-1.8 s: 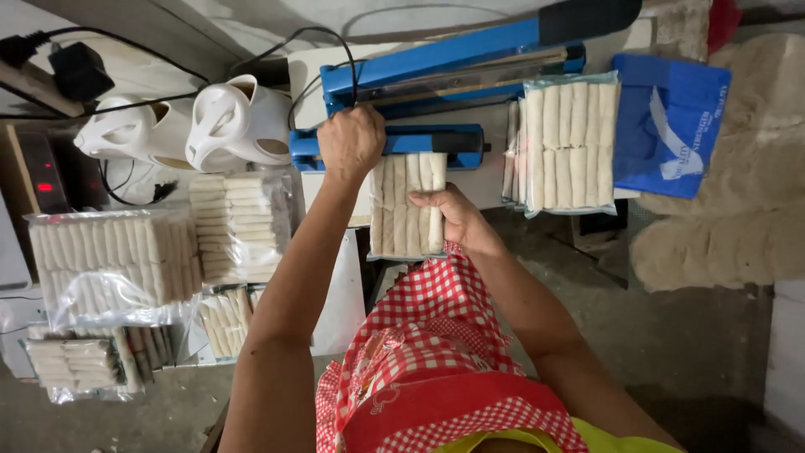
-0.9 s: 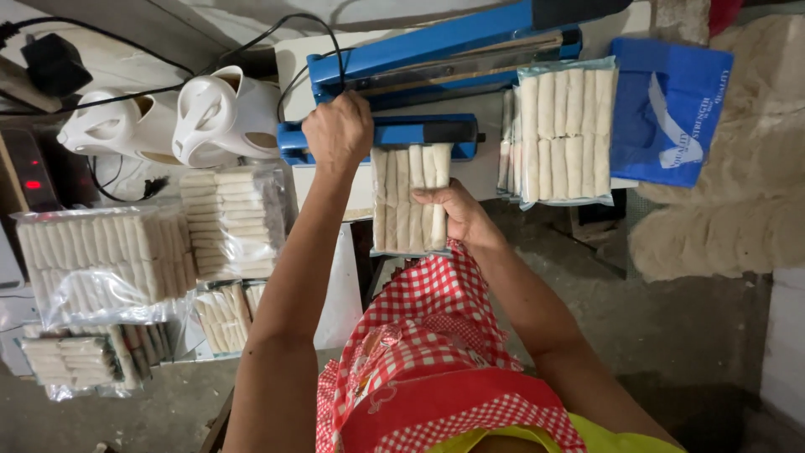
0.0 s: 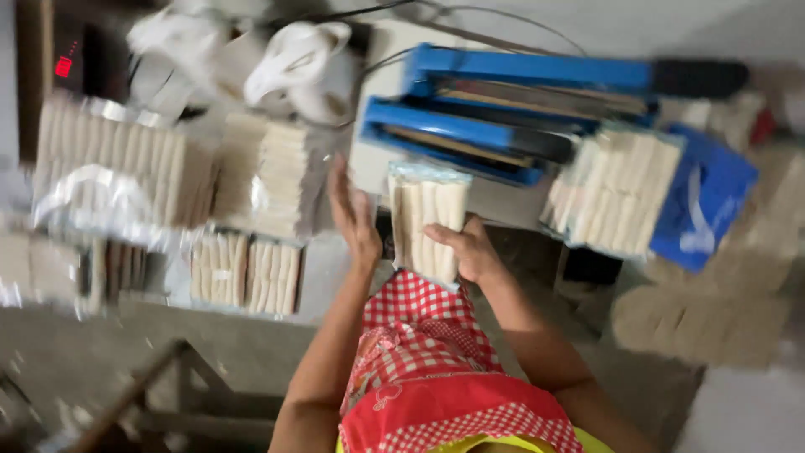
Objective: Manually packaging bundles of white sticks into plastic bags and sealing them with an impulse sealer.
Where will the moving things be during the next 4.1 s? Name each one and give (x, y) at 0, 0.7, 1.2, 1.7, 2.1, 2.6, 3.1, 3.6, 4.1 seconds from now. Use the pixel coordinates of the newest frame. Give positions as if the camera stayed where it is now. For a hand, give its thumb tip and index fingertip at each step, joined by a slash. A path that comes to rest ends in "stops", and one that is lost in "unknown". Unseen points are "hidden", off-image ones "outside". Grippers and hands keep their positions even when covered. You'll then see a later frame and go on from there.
small bag of white sticks: (428, 224) (362, 282) (353, 282) (333, 282) (302, 290) stops
small bag of white sticks: (219, 268) (219, 268) (230, 269) (209, 278) (167, 301) (342, 284) (399, 253) (448, 252) (494, 264)
left hand: (358, 193)/(337, 163) (281, 283)/(248, 287) (237, 269)/(204, 280) (206, 284)/(184, 288) (187, 307)/(170, 290) (344, 285)/(344, 261) (397, 256)/(393, 244) (494, 274)/(500, 259) (472, 275)/(471, 236)
right hand: (415, 232)/(420, 218) (376, 284)/(365, 260) (367, 288)/(351, 265) (330, 293)/(346, 269) (320, 296)/(323, 247) (372, 318)/(359, 292) (398, 279)/(401, 268) (433, 279)/(438, 254) (476, 272)/(470, 264)

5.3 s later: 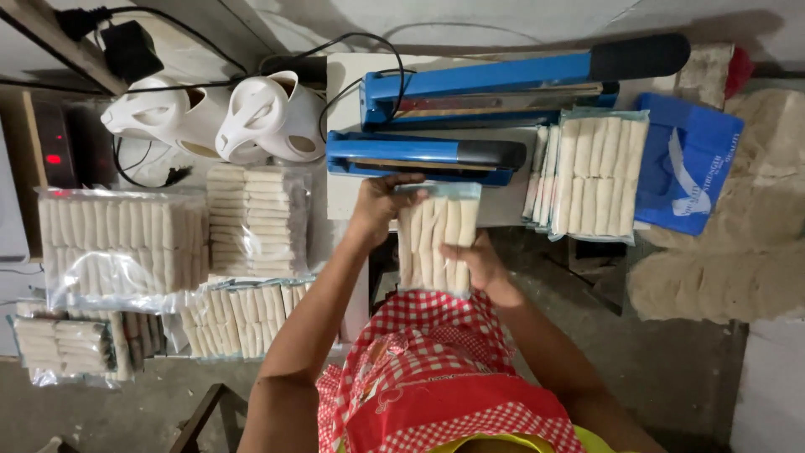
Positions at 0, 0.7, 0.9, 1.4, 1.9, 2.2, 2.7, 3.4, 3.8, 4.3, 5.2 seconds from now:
small bag of white sticks: (438, 238) (451, 208) (465, 205) (469, 207) (475, 214) (474, 215) (482, 217) (340, 316) (289, 334) (300, 323) (300, 323)
small bag of white sticks: (258, 317) (258, 317) (258, 317) (258, 317) (258, 317) (258, 317) (258, 317) (258, 317) (260, 337) (228, 352) (440, 261)
left hand: (432, 192)/(425, 175) (483, 218)/(467, 165) (462, 225)/(460, 190) (423, 113)/(413, 135) (422, 116)/(409, 138) (416, 108)/(402, 131) (422, 111)/(412, 132) (277, 303)/(254, 339) (271, 348)/(278, 367) (221, 362)/(225, 374) (375, 291)/(367, 262)
right hand: (426, 250)/(432, 225) (439, 210)/(435, 197) (450, 212)/(443, 200) (435, 214)/(437, 206) (436, 212)/(435, 210) (439, 217)/(439, 212) (442, 217)/(441, 211) (362, 303)/(373, 291) (330, 340)/(343, 320) (337, 332)/(349, 308) (450, 265)/(462, 262)

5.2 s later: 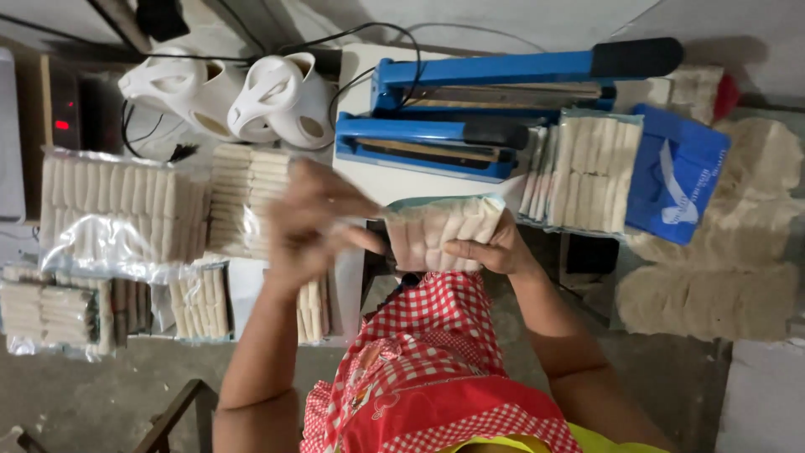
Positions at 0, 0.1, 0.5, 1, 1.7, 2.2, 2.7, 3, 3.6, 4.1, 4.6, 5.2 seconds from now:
small bag of white sticks: (443, 233) (453, 234) (459, 218) (464, 214) (432, 187) (433, 188) (436, 195) (430, 195) (431, 219) (427, 269) (431, 261) (461, 271)
left hand: (380, 246)/(374, 219) (427, 253)/(420, 216) (452, 234)/(448, 228) (448, 230)/(426, 224) (415, 187)/(417, 190) (420, 175)/(420, 181) (409, 176)/(413, 172) (433, 187)/(428, 181) (421, 178)/(422, 178) (466, 264)/(469, 254) (481, 259)/(488, 260) (431, 280)/(412, 255)
right hand: (449, 247)/(462, 244) (450, 252)/(454, 225) (436, 245)/(446, 224) (458, 220)/(460, 204) (450, 200)/(426, 197) (447, 196)/(435, 193) (434, 199)/(444, 177) (438, 191)/(443, 181) (431, 235)/(437, 223) (440, 297)/(445, 289) (455, 287)/(471, 287) (472, 284)/(475, 267)

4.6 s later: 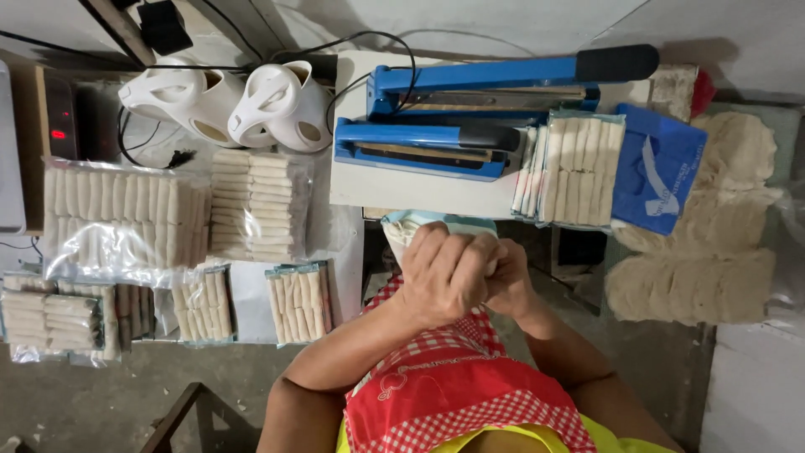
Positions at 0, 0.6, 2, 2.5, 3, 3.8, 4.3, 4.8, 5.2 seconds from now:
small bag of white sticks: (438, 254) (467, 262) (445, 221) (437, 194) (436, 199) (435, 203) (439, 207) (439, 205) (418, 224)
left hand: (484, 251)/(489, 251) (437, 272)/(418, 249) (426, 185)/(419, 181) (467, 201)/(460, 160) (433, 107)/(414, 131) (429, 113)/(415, 131) (425, 109)/(411, 131) (437, 102)/(423, 116) (340, 181)/(304, 142)
right hand: (456, 279)/(471, 279) (473, 276)/(474, 260) (437, 236)/(439, 220) (427, 196)/(428, 185) (426, 201)/(429, 194) (423, 211)/(425, 207) (431, 211)/(433, 207) (438, 205)/(430, 195) (413, 230)/(421, 212)

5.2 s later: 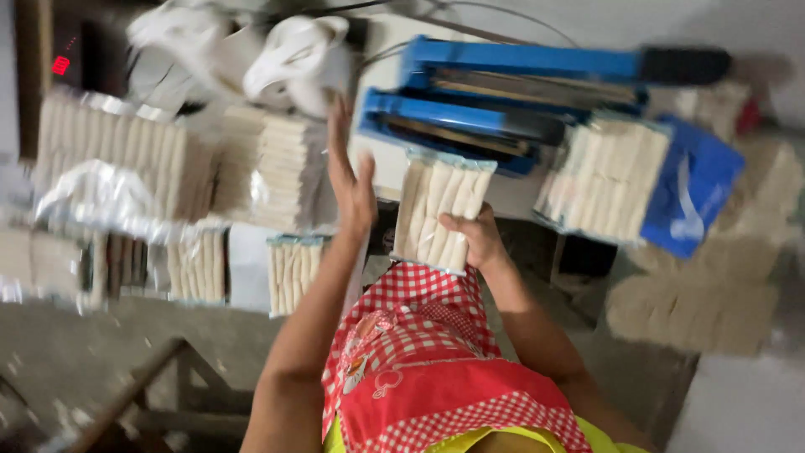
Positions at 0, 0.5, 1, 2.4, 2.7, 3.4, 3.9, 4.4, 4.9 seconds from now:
small bag of white sticks: (441, 211) (294, 298) (266, 269) stops
small bag of white sticks: (196, 264) (196, 264) (203, 269) (466, 191) (470, 177) (484, 225) (452, 213) (468, 191) (459, 198)
left hand: (368, 154)/(334, 106) (292, 308)/(281, 292) (209, 278)/(217, 315) (446, 170)/(453, 169) (458, 180)/(459, 152) (458, 211)/(452, 205) (394, 128)/(391, 123) (484, 213)/(487, 175) (486, 120)/(463, 127)
right hand: (431, 216)/(441, 199) (336, 327)/(331, 311) (324, 288)/(342, 274) (458, 189)/(476, 161) (453, 176)/(470, 155) (475, 251)/(479, 222) (447, 223)/(447, 195) (461, 197)/(463, 182) (452, 192)/(454, 184)

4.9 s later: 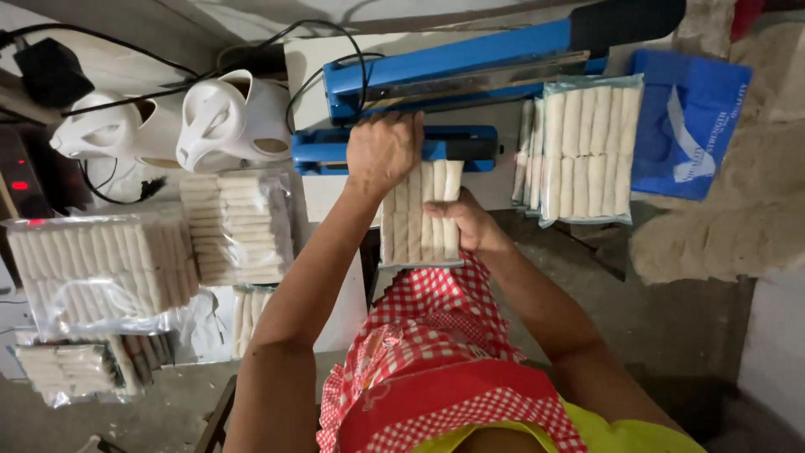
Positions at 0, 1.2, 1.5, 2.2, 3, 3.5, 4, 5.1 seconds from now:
small bag of white sticks: (421, 213) (434, 217) (435, 216) (377, 276) (250, 324) (237, 329) (202, 351) (202, 351)
small bag of white sticks: (67, 369) (67, 369) (67, 369) (67, 369) (67, 369) (67, 369) (70, 366) (220, 387)
left hand: (427, 121)/(407, 133) (418, 114)/(403, 135) (417, 114)/(407, 134) (351, 223)/(327, 178) (261, 325)/(244, 312) (263, 309)/(248, 304) (133, 342)/(113, 321) (231, 394)/(207, 359)
right hand: (415, 205)/(418, 192) (418, 210)/(420, 200) (424, 207)/(425, 196) (400, 259)/(400, 233) (291, 316)/(320, 292) (265, 340)/(282, 324) (196, 384)/(197, 375) (266, 351)/(260, 338)

